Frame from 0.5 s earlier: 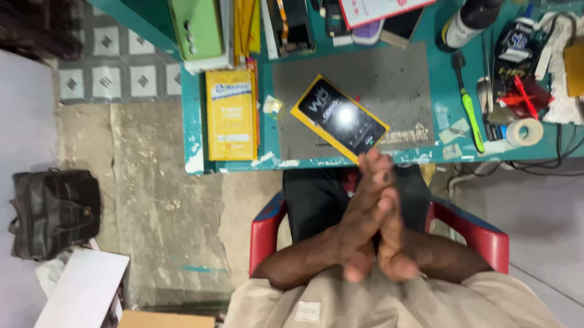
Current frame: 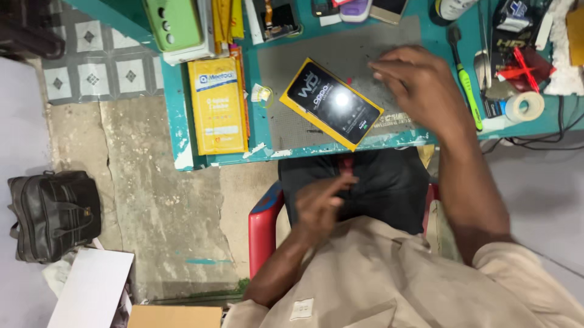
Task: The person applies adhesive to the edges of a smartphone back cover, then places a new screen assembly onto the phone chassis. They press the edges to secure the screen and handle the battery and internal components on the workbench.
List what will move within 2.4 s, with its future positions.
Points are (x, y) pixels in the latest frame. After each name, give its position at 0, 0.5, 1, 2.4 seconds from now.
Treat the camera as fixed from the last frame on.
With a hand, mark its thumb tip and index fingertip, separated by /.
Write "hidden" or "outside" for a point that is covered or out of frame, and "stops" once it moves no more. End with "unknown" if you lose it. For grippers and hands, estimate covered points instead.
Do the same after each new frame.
left hand: (342, 200)/(346, 176) (288, 177)/(295, 164) (282, 173)/(292, 165) (370, 187)/(364, 179)
right hand: (376, 80)/(372, 62) (352, 82)/(345, 76) (366, 67)/(353, 69) (422, 40)/(419, 46)

